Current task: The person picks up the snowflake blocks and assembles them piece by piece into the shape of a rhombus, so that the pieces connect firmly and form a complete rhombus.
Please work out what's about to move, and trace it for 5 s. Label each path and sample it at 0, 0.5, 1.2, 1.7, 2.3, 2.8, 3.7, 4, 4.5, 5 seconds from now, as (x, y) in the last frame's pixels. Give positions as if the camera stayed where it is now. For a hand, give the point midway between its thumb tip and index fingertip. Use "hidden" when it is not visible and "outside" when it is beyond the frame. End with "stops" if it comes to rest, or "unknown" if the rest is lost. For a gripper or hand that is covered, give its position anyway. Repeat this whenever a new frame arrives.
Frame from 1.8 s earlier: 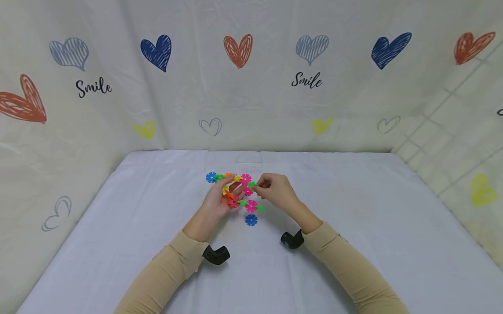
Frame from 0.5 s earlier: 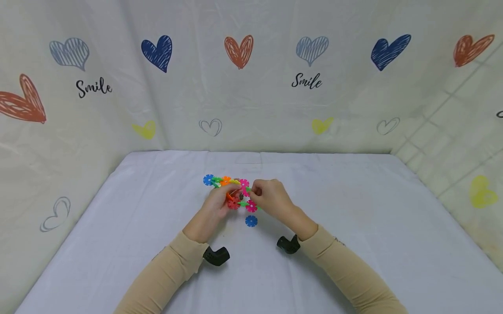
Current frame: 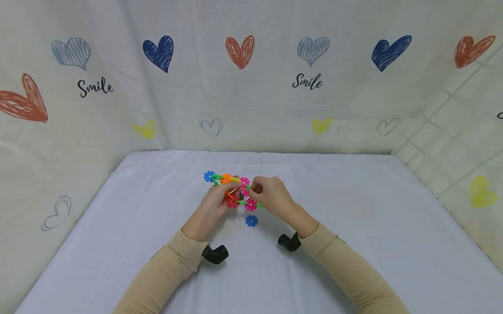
multicolored snowflake block assembly: (230, 188) (234, 189) (230, 190) (221, 187) (220, 186) (221, 186) (227, 187) stops
green snowflake block: (248, 188) (253, 184) (248, 187) (237, 182) (236, 182) (238, 182) (245, 183) stops
pink snowflake block: (246, 192) (246, 192) (246, 192) (246, 192) (249, 192) (249, 192) (256, 187) (254, 189) (252, 189) (248, 190)
left hand: (245, 180) (233, 177) (236, 179) (225, 177) (226, 176) (227, 176) (238, 178) (239, 178) (242, 175) (241, 174)
right hand: (257, 195) (262, 190) (256, 192) (260, 194) (257, 194) (256, 193) (264, 185) (263, 186) (261, 187) (256, 187)

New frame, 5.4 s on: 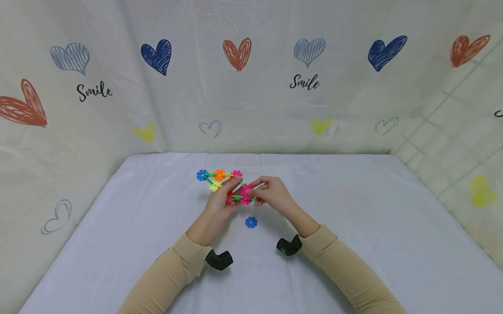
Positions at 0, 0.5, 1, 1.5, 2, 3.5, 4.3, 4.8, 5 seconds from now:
multicolored snowflake block assembly: (226, 186) (226, 187) (227, 187) (229, 185) (228, 184) (210, 184) (220, 183) stops
green snowflake block: (241, 184) (242, 185) (243, 184) (243, 181) (243, 182) (225, 181) (235, 179) stops
pink snowflake block: (246, 191) (247, 191) (247, 190) (248, 187) (247, 189) (228, 187) (239, 185) (241, 182) (242, 182)
dark brown snowflake block: hidden hidden hidden hidden hidden (237, 197) (251, 191) stops
left hand: (243, 175) (244, 177) (245, 176) (242, 178) (241, 179) (222, 176) (228, 174) (229, 175) (232, 175)
right hand: (255, 190) (255, 190) (255, 188) (257, 185) (256, 187) (245, 199) (259, 190) stops

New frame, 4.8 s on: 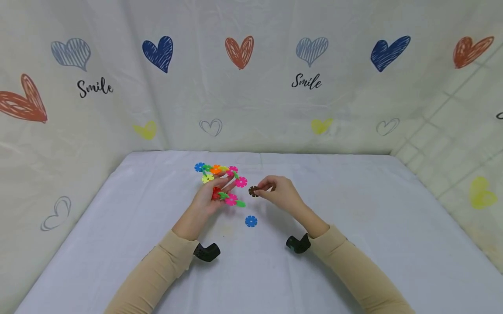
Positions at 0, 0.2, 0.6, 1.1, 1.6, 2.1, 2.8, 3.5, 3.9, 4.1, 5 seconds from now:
green snowflake block: (237, 176) (238, 176) (240, 176) (244, 174) (246, 171) (247, 171) (240, 175) (237, 177) (236, 178) (236, 179) (235, 175)
pink snowflake block: (241, 181) (243, 182) (245, 182) (249, 180) (251, 178) (254, 175) (247, 179) (244, 182) (243, 183) (243, 185) (241, 179)
dark brown snowflake block: (254, 191) (253, 189) (252, 188) (255, 186) (257, 184) (261, 181) (254, 184) (250, 186) (250, 188) (249, 189) (247, 181)
left hand: (230, 174) (233, 174) (233, 174) (235, 173) (235, 171) (230, 173) (237, 176) (239, 178) (241, 180) (241, 181) (237, 175)
right hand: (262, 192) (263, 192) (263, 192) (265, 191) (267, 189) (270, 185) (262, 188) (258, 192) (257, 194) (256, 195) (253, 184)

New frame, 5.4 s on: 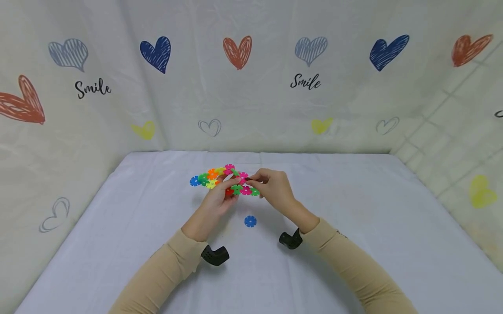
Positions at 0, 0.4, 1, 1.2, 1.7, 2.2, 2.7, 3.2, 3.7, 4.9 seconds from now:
multicolored snowflake block assembly: (223, 180) (227, 179) (227, 178) (230, 176) (240, 176) (240, 200) (241, 211) (240, 206) (229, 196) (231, 198)
green snowflake block: (236, 173) (239, 171) (239, 168) (242, 167) (251, 166) (247, 184) (244, 195) (236, 190) (221, 182) (225, 184)
pink snowflake block: (243, 177) (246, 176) (247, 172) (251, 170) (261, 167) (257, 183) (252, 188) (244, 183) (227, 174) (232, 177)
dark brown snowflake block: (248, 179) (252, 175) (254, 173) (259, 170) (269, 167) (265, 180) (259, 183) (250, 177) (231, 166) (235, 170)
left hand: (237, 174) (239, 173) (238, 171) (240, 171) (247, 186) (248, 178) (259, 189) (251, 184) (233, 173) (236, 175)
right hand: (255, 184) (257, 178) (261, 176) (266, 171) (278, 168) (273, 181) (267, 183) (264, 173) (262, 188) (258, 221)

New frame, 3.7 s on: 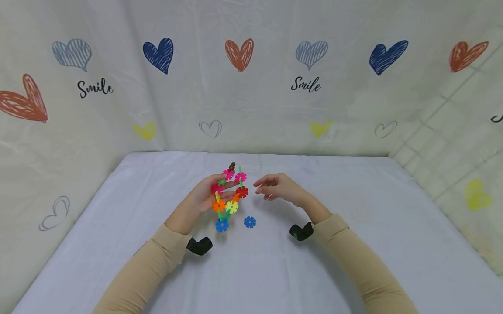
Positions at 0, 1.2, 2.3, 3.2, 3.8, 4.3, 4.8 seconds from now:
multicolored snowflake block assembly: (229, 197) (231, 199) (250, 206) (252, 208) (249, 208) (249, 208) (245, 204)
green snowflake block: (222, 182) (225, 184) (243, 192) (245, 192) (243, 194) (242, 193) (237, 191)
pink snowflake block: (228, 174) (232, 178) (251, 186) (253, 186) (252, 188) (250, 189) (244, 185)
dark brown snowflake block: (232, 167) (236, 171) (253, 177) (255, 177) (253, 178) (252, 178) (245, 175)
blue snowflake block: (250, 222) (251, 222) (261, 167) (260, 169) (257, 172) (255, 173) (248, 170)
left hand: (233, 174) (236, 175) (257, 180) (262, 181) (261, 183) (259, 182) (251, 178)
right hand: (263, 189) (258, 222) (270, 165) (266, 165) (264, 168) stops

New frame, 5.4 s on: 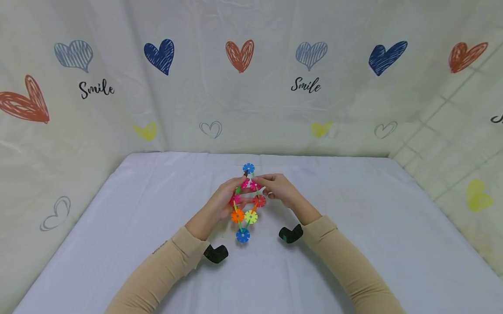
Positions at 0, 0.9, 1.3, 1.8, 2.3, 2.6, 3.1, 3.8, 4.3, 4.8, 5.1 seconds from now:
pink snowflake block: (246, 184) (245, 186) (238, 186) (237, 185) (239, 186) (240, 187) stops
dark brown snowflake block: (246, 174) (244, 176) (240, 179) (239, 177) (241, 178) (241, 179) (242, 182) (241, 184) (241, 184) (243, 185) (244, 182)
blue snowflake block: (248, 168) (245, 170) (243, 172) (242, 170) (243, 171) (243, 172) (243, 175) stops
right hand: (260, 180) (259, 179) (255, 179) (254, 179) (253, 180) stops

